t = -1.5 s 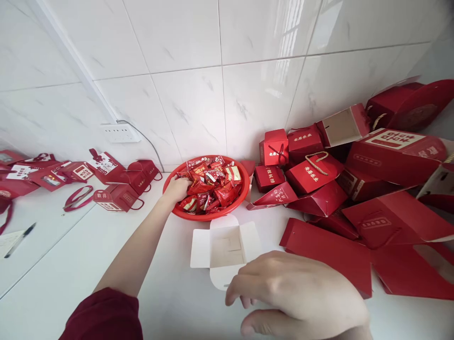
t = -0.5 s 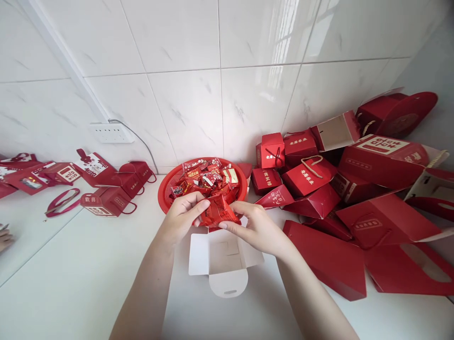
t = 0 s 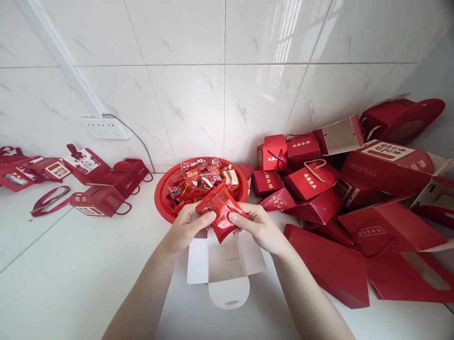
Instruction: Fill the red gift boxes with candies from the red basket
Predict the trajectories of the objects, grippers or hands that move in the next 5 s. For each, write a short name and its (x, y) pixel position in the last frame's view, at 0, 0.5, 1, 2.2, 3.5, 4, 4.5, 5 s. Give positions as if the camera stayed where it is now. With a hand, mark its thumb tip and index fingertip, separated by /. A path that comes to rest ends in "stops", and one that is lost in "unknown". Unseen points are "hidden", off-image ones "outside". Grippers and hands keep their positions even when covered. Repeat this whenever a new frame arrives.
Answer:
large red candy packet: (222, 212) (223, 214) (218, 214) (221, 215) (221, 266) (224, 266) (229, 266) (221, 198)
left hand: (215, 214)/(218, 222) (223, 222)/(217, 230) (219, 219)/(220, 229) (206, 206)/(207, 222) (207, 243)/(207, 226) (207, 244)/(207, 227) stops
right hand: (230, 215)/(227, 225) (232, 211)/(234, 227) (229, 213)/(232, 231) (232, 219)/(225, 215) (234, 261)/(222, 256) (234, 259)/(227, 255) (236, 252)/(231, 260) (220, 181)/(213, 182)

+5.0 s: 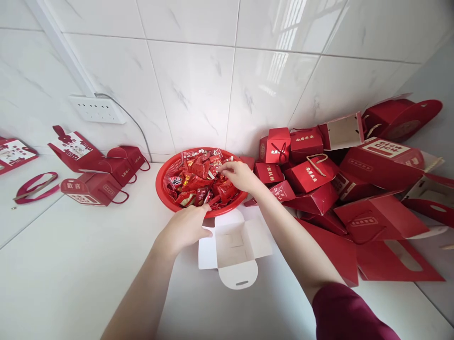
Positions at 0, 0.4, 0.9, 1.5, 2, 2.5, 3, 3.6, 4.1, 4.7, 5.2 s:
red gift box with white interior and rounded flaps: (233, 246) (233, 247) (233, 247) (234, 248) (230, 248) (223, 253) stops
small red candy with oval picture: hidden hidden hidden hidden hidden (189, 194) (193, 182) (173, 181) (195, 192) (184, 184) (186, 185)
left hand: (208, 232)/(210, 214) (209, 233)/(209, 220) (210, 233)/(211, 220) (210, 233)/(211, 216) (210, 234)/(211, 220) (196, 192)/(193, 191) (183, 181)/(184, 179) (179, 184)/(173, 172) (204, 195)/(202, 181) (187, 185)/(189, 174) (191, 189)/(191, 176)
right hand: (224, 171)/(217, 172) (223, 196)/(212, 194) (212, 198)/(212, 198) (215, 192)/(210, 195) (214, 202)/(209, 195) (207, 189)/(211, 184) (212, 178)/(214, 174) (210, 180)/(210, 180) (209, 189)/(208, 189) (199, 206)/(199, 203) (200, 212)/(201, 208)

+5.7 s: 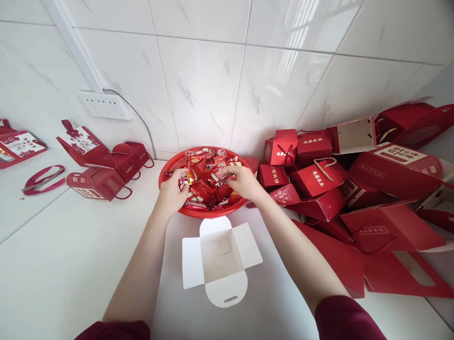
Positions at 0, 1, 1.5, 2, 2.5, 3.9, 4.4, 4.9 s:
red candy with dark label: (221, 177) (217, 245) stops
small red candy with oval picture: (184, 181) hidden hidden hidden hidden (211, 267) stops
left hand: (187, 185)/(190, 170) (193, 186)/(195, 180) (198, 183)/(202, 181) (203, 188)/(204, 189) (203, 191)/(204, 191) (217, 199)/(207, 210) stops
right hand: (231, 181)/(215, 178) (235, 221)/(224, 225) (253, 188)/(248, 192) (273, 192)/(266, 194) (271, 195)/(264, 197) (233, 176)/(232, 179) (228, 192)/(231, 188) (224, 196)/(225, 194)

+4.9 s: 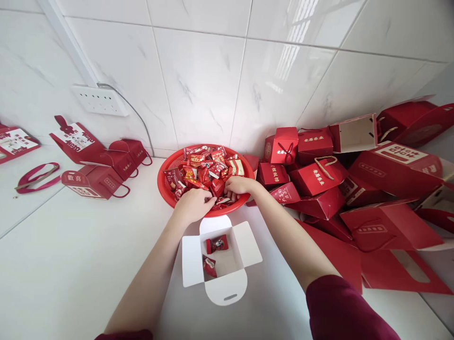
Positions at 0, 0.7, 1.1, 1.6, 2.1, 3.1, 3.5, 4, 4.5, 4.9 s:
red gift box with white interior and rounded flaps: (221, 255) (221, 255) (221, 255) (221, 255) (221, 255) (221, 255) (221, 255) (223, 259) (223, 259) (236, 265)
red candy with white label: hidden hidden hidden hidden (231, 185) (227, 227) (224, 256) stops
left hand: (216, 198)/(208, 209) (216, 198)/(209, 209) (216, 197)/(209, 208) (216, 197)/(210, 208) (216, 196)/(208, 207) (220, 224)/(206, 236) (200, 218)/(202, 224) (201, 279)/(212, 237) (208, 292)/(194, 233) (210, 266)/(207, 241)

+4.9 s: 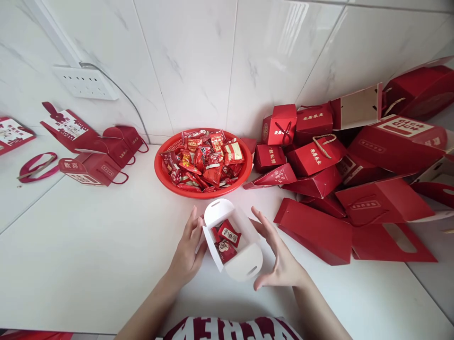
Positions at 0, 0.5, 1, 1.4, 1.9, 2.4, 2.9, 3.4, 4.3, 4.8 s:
red gift box with white interior and rounded flaps: (228, 241) (231, 245) (229, 245) (230, 244) (230, 243) (192, 235) (85, 220) (62, 196) (52, 206) (64, 195)
left hand: (205, 243)/(200, 220) (233, 289)/(221, 227) (218, 252)/(220, 225) (227, 253)/(219, 220) (225, 260)/(229, 236) (219, 250)/(212, 217) (99, 216)/(101, 204) (89, 198)/(72, 183) (77, 200)/(61, 195) (84, 199)/(67, 186)
right hand: (258, 293)/(259, 215) (246, 280)/(237, 237) (241, 242)/(243, 219) (241, 241)/(243, 214) (238, 257)/(234, 226) (227, 271)/(217, 256) (242, 250)/(233, 248) (240, 250)/(231, 250) stops

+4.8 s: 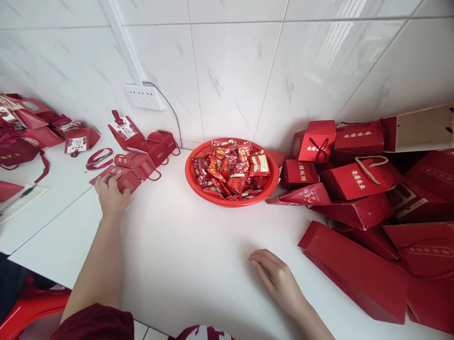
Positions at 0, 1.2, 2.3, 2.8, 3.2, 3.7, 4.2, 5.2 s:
red gift box with white interior and rounded flaps: (116, 181) (123, 175) (138, 176) stops
small red gift box with tan rope handles: outside outside outside outside (331, 229) (260, 263) (259, 256) (243, 243)
tall red gift box with cream lettering and red cord handles: (426, 247) (426, 247) (426, 247) (426, 247) (426, 247) (426, 247) outside hidden
left hand: (129, 187)/(119, 175) (135, 187)/(119, 170) (248, 242)/(258, 225) (246, 241)/(256, 225) (244, 237)/(252, 228) (249, 264)/(261, 245) (240, 246)/(240, 244) (235, 228)/(239, 220)
right hand: (258, 263)/(250, 264) (258, 266)/(250, 269) outside outside (431, 285)/(432, 250) (272, 261)/(261, 247) outside unknown

